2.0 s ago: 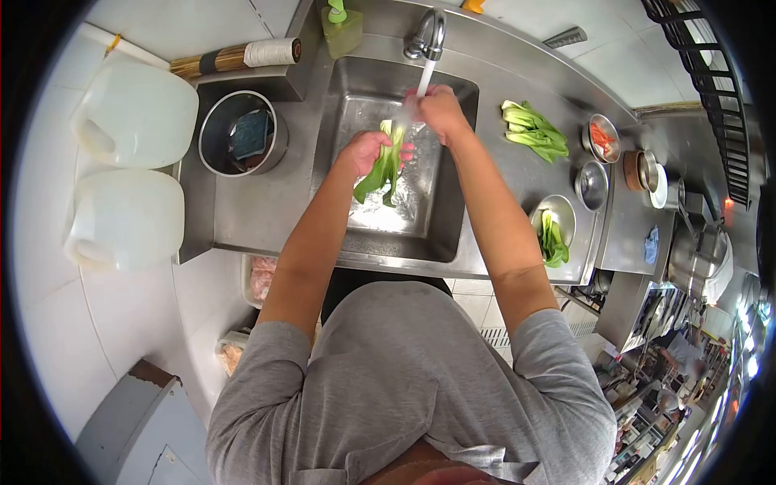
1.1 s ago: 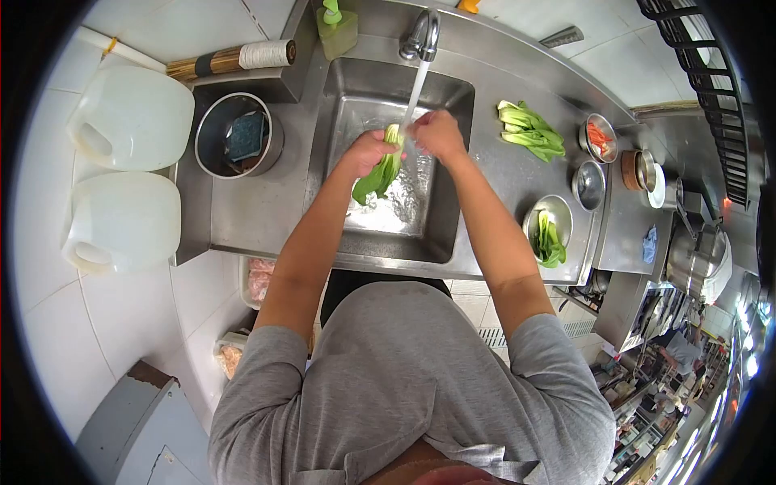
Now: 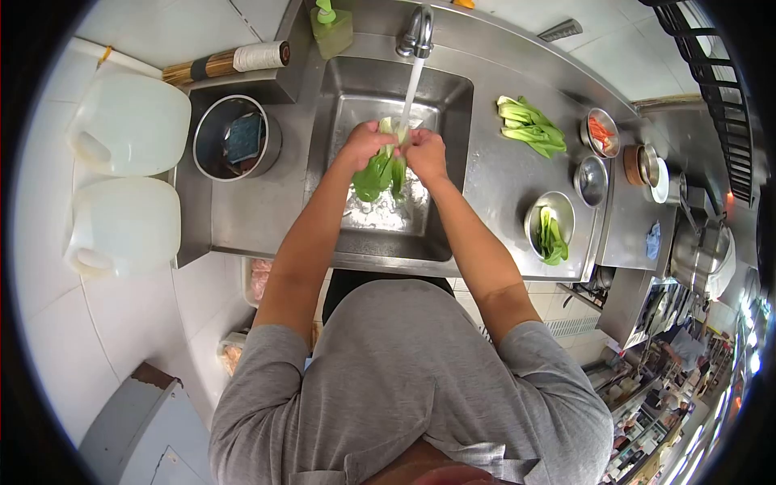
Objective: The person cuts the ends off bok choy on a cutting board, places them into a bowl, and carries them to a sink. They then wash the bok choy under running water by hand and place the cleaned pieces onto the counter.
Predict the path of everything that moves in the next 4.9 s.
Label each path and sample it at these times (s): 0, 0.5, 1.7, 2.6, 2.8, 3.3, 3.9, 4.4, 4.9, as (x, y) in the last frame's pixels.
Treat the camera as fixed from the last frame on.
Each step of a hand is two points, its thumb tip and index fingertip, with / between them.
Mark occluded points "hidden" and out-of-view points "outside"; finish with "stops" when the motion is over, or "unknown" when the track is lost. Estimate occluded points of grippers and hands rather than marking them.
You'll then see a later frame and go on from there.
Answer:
left hand: (396, 136)/(397, 131) (391, 138)/(390, 137) (399, 158)/(403, 146) (396, 142)/(399, 141) (399, 145)/(401, 140) (393, 153)/(390, 138) (395, 149)/(396, 142) (394, 142)/(393, 139) (382, 138)/(391, 134)
right hand: (403, 146)/(404, 138) (395, 148)/(395, 142) (398, 140)/(391, 133) (403, 156)/(405, 148) (404, 155)/(407, 148) (395, 147)/(395, 145) (396, 146)/(396, 143) (396, 144)/(395, 144) (385, 129)/(391, 139)

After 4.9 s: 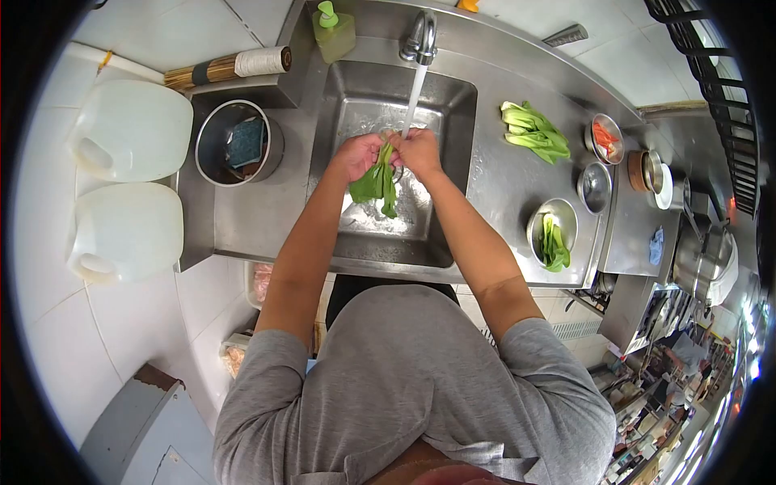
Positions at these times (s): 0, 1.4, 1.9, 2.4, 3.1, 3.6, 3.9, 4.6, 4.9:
bok choy: (380, 175) (408, 160) (548, 206) (547, 235) (560, 233) stops
bok choy: (533, 125) (533, 125) (533, 125) (533, 125) (553, 119) (490, 163) (418, 146) (380, 149) (401, 143)
bok choy: (537, 142) (537, 142) (537, 142) (537, 142) (557, 133) (496, 189) (428, 161) (405, 160) (427, 150)
left hand: (385, 144)/(394, 140) (448, 145)/(448, 134) (585, 217)/(588, 208) (522, 113)/(523, 96) (542, 89)/(546, 79) (490, 128)/(485, 128) (418, 106)/(429, 111) (387, 121)/(397, 120) (411, 120)/(422, 117)
right hand: (388, 135)/(393, 145) (441, 174)/(451, 155) (571, 257)/(580, 250) (575, 266)/(589, 256) (578, 274)/(591, 264) (468, 171)/(495, 154) (434, 131)/(427, 130) (410, 135)/(402, 126) (432, 136)/(432, 124)

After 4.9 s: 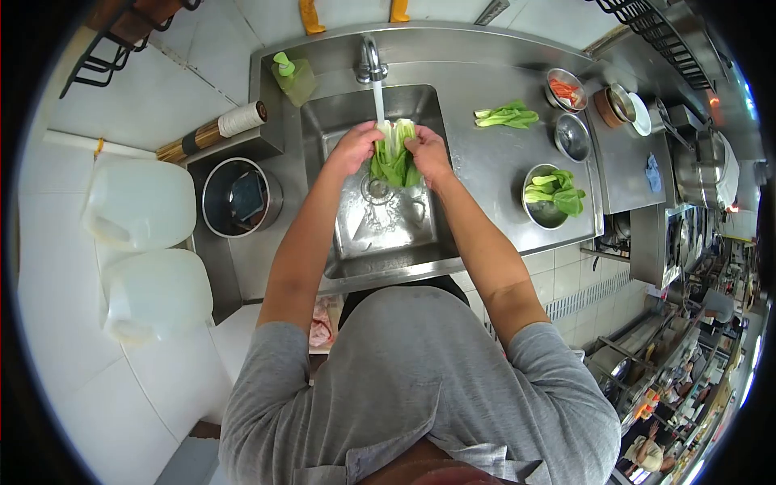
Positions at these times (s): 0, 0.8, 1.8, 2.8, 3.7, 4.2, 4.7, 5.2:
bok choy: (382, 155) (389, 178) (373, 172) (363, 180) (368, 186) (371, 186) (363, 186) (376, 187)
bok choy: (406, 154) (485, 203) (456, 199) (410, 179) (399, 179) (396, 187) (385, 178) (395, 190)
left hand: (383, 132)/(392, 127) (393, 146)/(392, 144) (383, 148)/(381, 138) (376, 163)/(372, 147) (381, 161)/(381, 152) (377, 157)/(380, 154) (363, 158)/(367, 154) (381, 158)/(380, 158)
right hand: (406, 140)/(403, 131) (494, 190)/(500, 187) (460, 183)/(459, 178) (408, 162)/(408, 160) (391, 161)/(395, 158) (390, 169)/(396, 159) (375, 160)/(375, 156) (388, 169)/(387, 165)

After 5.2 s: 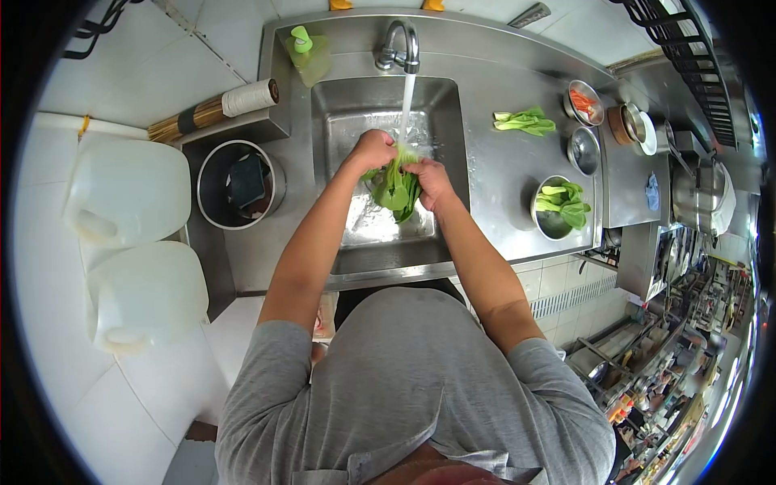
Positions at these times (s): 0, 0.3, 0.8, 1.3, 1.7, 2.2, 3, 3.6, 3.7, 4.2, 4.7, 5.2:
bok choy: (387, 182) (388, 185) (372, 186) (383, 185) (382, 184) (383, 187) (386, 185) (381, 175) (378, 175) (377, 175) (369, 173) (364, 174)
bok choy: (407, 187) (408, 193) (406, 190) (413, 191) (413, 191) (413, 191) (410, 192) (406, 187) (403, 186) (404, 182) (397, 178) (384, 173)
left hand: (395, 152)/(394, 151) (393, 156)/(392, 156) (378, 155)/(374, 150) (393, 155)/(389, 148) (393, 155)/(388, 149) (392, 155)/(389, 150) (394, 157)/(393, 157) (399, 157)/(396, 154) (399, 159)/(395, 151) (392, 149)/(393, 150) (390, 148)/(388, 143) (382, 146)/(380, 140)
right hand: (405, 166)/(403, 160) (404, 171)/(401, 166) (402, 168)/(403, 164) (410, 169)/(411, 166) (411, 168)/(411, 165) (411, 167)/(410, 165) (406, 175)/(404, 164) (402, 171)/(408, 155) (399, 168)/(407, 152) (398, 164)/(404, 152) (397, 155)/(393, 148) (396, 153)/(393, 149)

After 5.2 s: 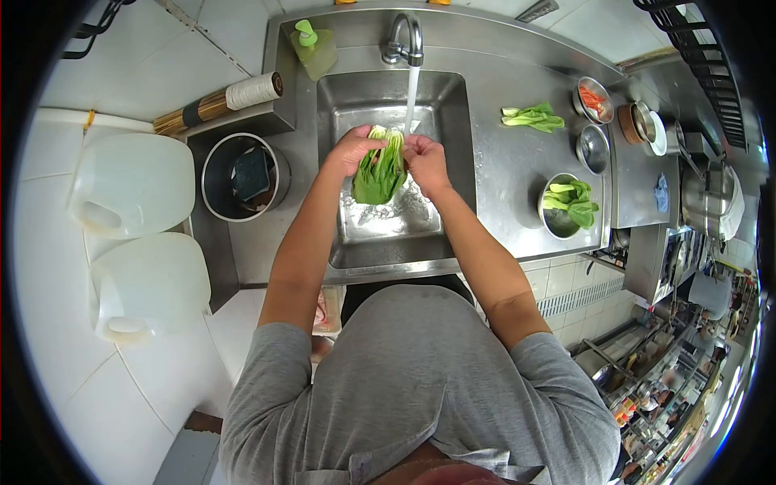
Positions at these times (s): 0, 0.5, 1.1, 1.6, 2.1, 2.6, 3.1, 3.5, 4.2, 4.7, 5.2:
bok choy: (369, 167) (376, 173) (371, 171) (372, 170) (381, 172) (379, 173) (381, 173) (389, 171) (405, 160) (573, 209) (569, 214)
bok choy: (389, 167) (395, 173) (400, 169) (400, 170) (403, 170) (404, 172) (410, 178) (408, 175) (405, 165) (563, 196) (573, 202)
left hand: (387, 140)/(385, 134) (397, 144)/(394, 138) (389, 146)/(397, 135) (389, 146)/(399, 137) (399, 151)/(403, 133) (399, 155)/(401, 134) (401, 155)/(400, 133) (397, 134)/(399, 128) (417, 130)/(420, 122) (425, 127)/(426, 131) (408, 140)/(413, 135)
right hand: (401, 147)/(398, 143) (408, 149)/(409, 142) (408, 147)/(403, 149) (411, 152)/(407, 154) (411, 150)/(408, 150) (412, 164)/(410, 151) (414, 161)/(407, 154) (409, 152)/(406, 141) (416, 145)/(423, 133) (586, 222)/(580, 192) (544, 131)/(541, 108)

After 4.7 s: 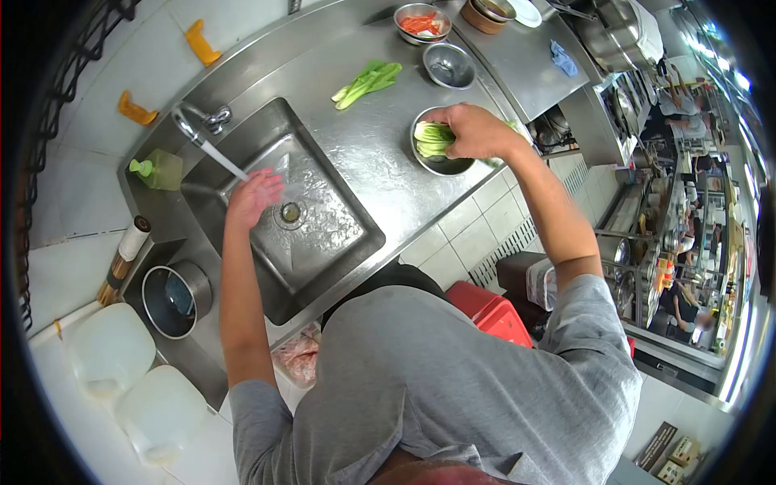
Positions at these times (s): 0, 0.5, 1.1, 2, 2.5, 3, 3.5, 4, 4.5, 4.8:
bok choy: (436, 132) (457, 129) stops
bok choy: (366, 84) (363, 86) (277, 210) (290, 213) (290, 214) (282, 215) (287, 221) (291, 218) (267, 220) (278, 210)
left hand: (262, 171)/(271, 171) (261, 189)/(265, 181) (245, 191)/(250, 182) (256, 198)/(268, 193) (268, 200)/(270, 194) (255, 207)/(256, 198) (260, 207)/(262, 199) (266, 198)/(267, 193) (234, 191)/(246, 185) (241, 181)/(251, 176)
right hand: (449, 149)/(425, 124) (372, 90)/(354, 73) (249, 207)/(256, 190) (262, 176)/(263, 171) (275, 198)/(271, 190) (264, 202)/(259, 197) (271, 202)/(270, 200) (274, 198)/(274, 190) (241, 182)/(239, 187) (239, 183)/(241, 181)

